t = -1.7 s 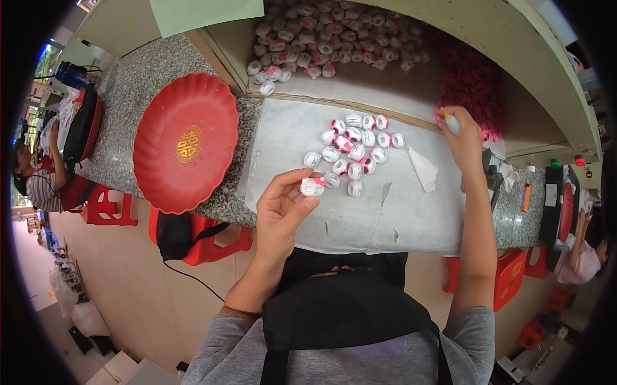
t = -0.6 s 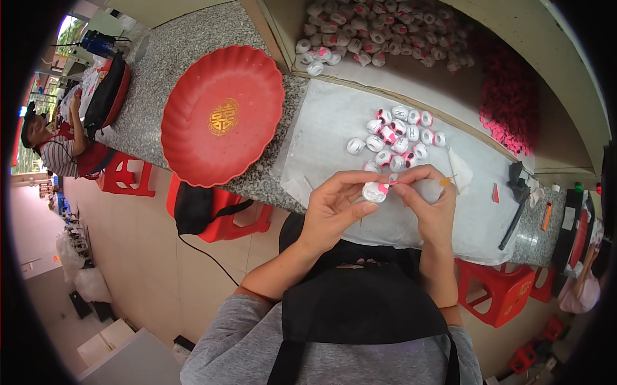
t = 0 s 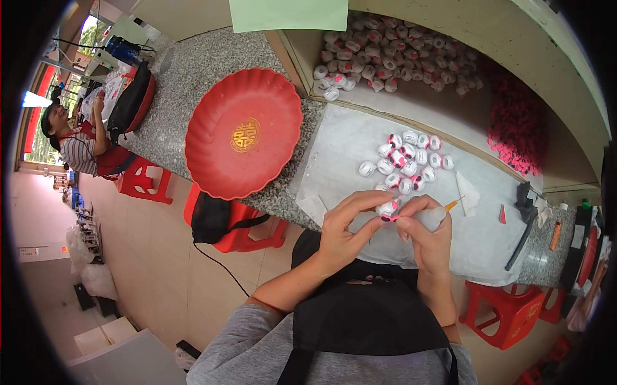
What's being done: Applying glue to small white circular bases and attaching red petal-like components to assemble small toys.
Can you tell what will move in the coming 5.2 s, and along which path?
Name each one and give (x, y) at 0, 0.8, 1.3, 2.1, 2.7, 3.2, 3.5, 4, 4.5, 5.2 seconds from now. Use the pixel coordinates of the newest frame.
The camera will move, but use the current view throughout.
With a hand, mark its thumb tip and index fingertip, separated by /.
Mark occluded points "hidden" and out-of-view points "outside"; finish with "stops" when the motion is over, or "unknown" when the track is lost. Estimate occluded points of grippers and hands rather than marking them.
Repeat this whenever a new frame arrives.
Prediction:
translucent glue bottle with orange nozzle: (431, 218) (416, 223) (421, 224) (416, 222) (415, 222) (419, 220) (419, 221) (423, 234) (447, 220) (468, 239)
small white round toy base: (387, 208) (388, 216) (391, 225) (386, 213) (385, 215) (388, 213) (388, 216) (389, 231) (360, 140) (365, 140)
small pink-red petal piece: (390, 218) (389, 222) (392, 230) (386, 220) (385, 220) (388, 219) (388, 222) (390, 236) hidden hidden
left hand: (381, 220)/(384, 198) (379, 227)/(387, 205) (383, 234)/(388, 220) (379, 225)/(386, 204) (376, 225)/(383, 204) (377, 226)/(387, 204) (379, 229)/(385, 207) (384, 240)/(387, 221) (359, 151)/(356, 136) (432, 82)/(435, 75)
right hand: (401, 221)/(408, 215) (382, 232)/(388, 202) (388, 237)/(392, 214) (389, 226)/(387, 202) (388, 224)/(386, 202) (392, 222)/(388, 199) (393, 224)/(389, 202) (391, 239)/(391, 217) (427, 213)/(432, 186) (451, 233)/(451, 218)

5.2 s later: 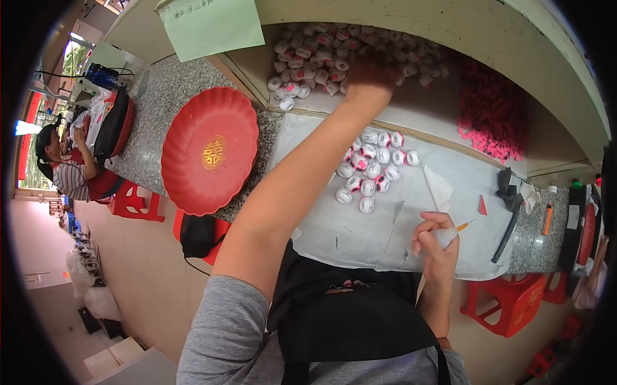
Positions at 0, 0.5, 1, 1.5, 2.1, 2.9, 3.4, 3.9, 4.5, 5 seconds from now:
translucent glue bottle with orange nozzle: (443, 237) (431, 231) (423, 227) (418, 249) (394, 269) (394, 269) (393, 268) (388, 270) (438, 243) (466, 123)
small white round toy base: hidden (342, 111) (331, 199) (341, 214) (344, 217) (347, 217) (350, 219) (350, 218) (331, 207) (318, 198)
left hand: (396, 78)/(398, 71) (350, 115)/(345, 104) (330, 208)/(335, 189) (335, 223)/(338, 204) (342, 233)/(339, 201) (344, 233)/(342, 202) (350, 234)/(348, 204) (351, 236)/(351, 208) (331, 221)/(328, 192) (322, 211)/(312, 186)
right hand: (423, 232)/(423, 216) (429, 238)/(435, 209) (416, 236)/(427, 216) (408, 259)/(438, 233) (367, 287)/(410, 261) (372, 283)/(410, 264) (374, 279)/(412, 262) (366, 286)/(403, 264) (420, 245)/(450, 236) (464, 126)/(469, 113)

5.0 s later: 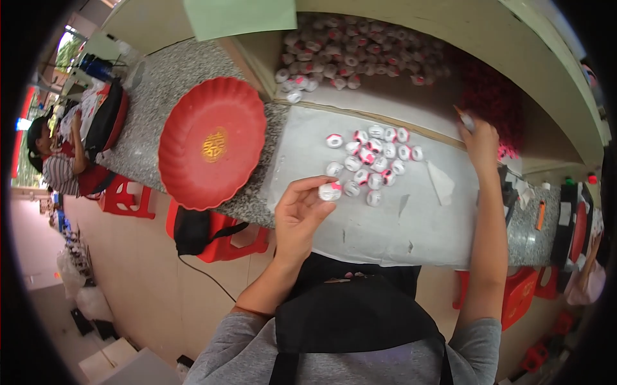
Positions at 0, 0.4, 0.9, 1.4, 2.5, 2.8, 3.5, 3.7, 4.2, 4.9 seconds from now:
translucent glue bottle with orange nozzle: (468, 122) (459, 163) (401, 209) (397, 205) (386, 217) (387, 213) (386, 215) (384, 214) (389, 224) (413, 209)
small white round toy base: (330, 192) (335, 190) (349, 201) (354, 205) (354, 216) (355, 212) (355, 210) (353, 211) (358, 225) (328, 159)
small pink-red petal piece: hidden (427, 152) (358, 216) (355, 211) (357, 221) (357, 217) (356, 217) (354, 216) (361, 230) hidden
left hand: (333, 205)/(323, 178) (336, 203)/(328, 178) (346, 215)/(343, 192) (352, 218)/(352, 197) (345, 226)/(351, 207) (346, 224)/(355, 202) (348, 223)/(352, 200) (346, 223)/(350, 201) (351, 236)/(355, 214) (341, 179)/(337, 160)
right hand: (466, 126)/(471, 113) (438, 156)/(439, 150) (369, 217)/(375, 208) (367, 209)/(372, 203) (353, 226)/(355, 203) (356, 222)/(358, 198) (358, 218)/(356, 196) (356, 219)/(354, 197) (359, 235)/(359, 212) (384, 215)/(385, 186)

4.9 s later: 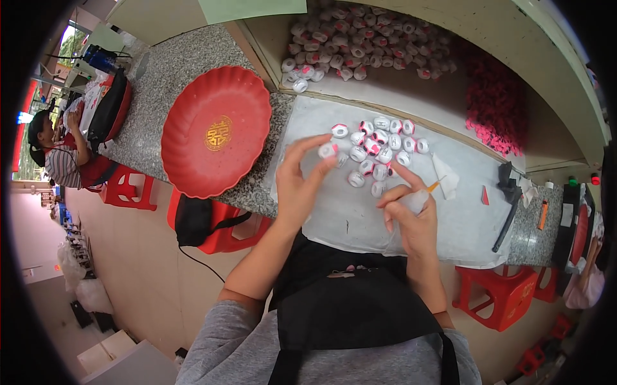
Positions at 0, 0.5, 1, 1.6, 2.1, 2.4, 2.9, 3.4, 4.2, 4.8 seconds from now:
translucent glue bottle with orange nozzle: (415, 201) (438, 206) (434, 210) (440, 204) (412, 241) (412, 240) (412, 244) (409, 244) (407, 245) (484, 141)
small white round toy base: (328, 151) hidden hidden (343, 144) stops
small white round toy base: hidden hidden (395, 87) (350, 196) (355, 198) (357, 199) (355, 200) (359, 201) (359, 202) (325, 180)
left hand: (341, 171)/(337, 152) (400, 112)/(402, 87) (403, 94)/(407, 87) (351, 207)/(351, 185) (356, 211)/(352, 182) (357, 213)/(355, 185) (356, 214)/(354, 186) (360, 217)/(357, 187) (362, 216)/(362, 189) (330, 195)/(321, 166)
right hand: (385, 207)/(386, 178) (417, 206)/(417, 182) (431, 220)/(437, 184) (437, 215)/(448, 186) (383, 259)/(423, 231) (386, 259)/(423, 231) (388, 261)/(424, 237) (388, 259)/(423, 237) (381, 260)/(416, 238) (474, 144)/(479, 128)

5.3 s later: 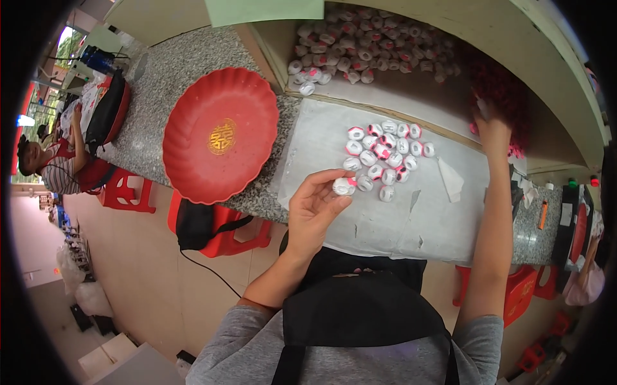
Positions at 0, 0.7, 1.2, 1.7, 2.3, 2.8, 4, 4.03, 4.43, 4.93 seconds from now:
translucent glue bottle with orange nozzle: (484, 109) (401, 204) (396, 206) (386, 207) (390, 213) (397, 210) (418, 215) (414, 210) (404, 204) (427, 213)
small white round toy base: (344, 186) (353, 196) (353, 200) (356, 206) (360, 213) (366, 210) (386, 216) (383, 213) (370, 208) (336, 157)
left hand: (348, 199)/(339, 171) (352, 208)/(350, 187) (355, 216)/(352, 190) (351, 219)/(351, 198) (354, 223)/(354, 208) (356, 220)/(364, 199) (379, 229)/(385, 212) (377, 226)/(384, 210) (365, 221)/(372, 204) (343, 163)/(340, 138)
right hand: (476, 111)/(480, 104) (370, 210)/(375, 203) (365, 208)/(372, 201) (358, 223)/(362, 191) (360, 226)/(364, 204) (367, 222)/(370, 199) (388, 223)/(393, 201) (386, 221)/(392, 200) (375, 212)/(381, 191) (403, 214)/(404, 195)

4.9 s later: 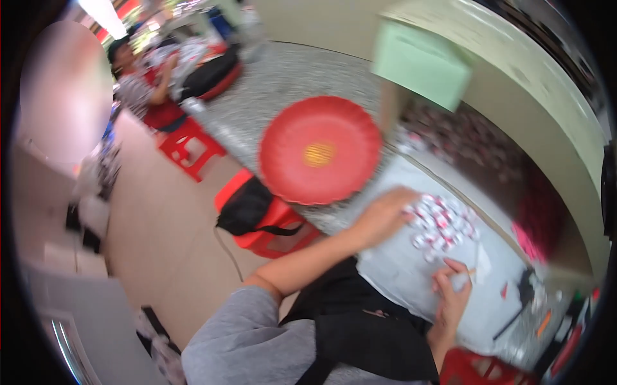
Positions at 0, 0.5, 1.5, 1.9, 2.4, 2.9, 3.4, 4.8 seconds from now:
translucent glue bottle with orange nozzle: (458, 281) (465, 289) (457, 276) (468, 277) (496, 272) (463, 299) (456, 300) (452, 302)
small white round toy base: hidden hidden (432, 227) (419, 240) (417, 241) (424, 256) hidden (425, 262)
left hand: (411, 217)/(418, 196) (483, 152)/(483, 137) (431, 232)/(440, 218) (420, 249)/(428, 235) (413, 247)/(414, 236) (417, 267)/(424, 243) unknown
right hand: (439, 275)/(445, 260) (450, 284)/(458, 270) (454, 281)/(462, 259) (465, 281)/(478, 255) (498, 280)/(507, 264) (448, 310)/(476, 298) (427, 309)/(465, 297) (428, 308)/(463, 301)

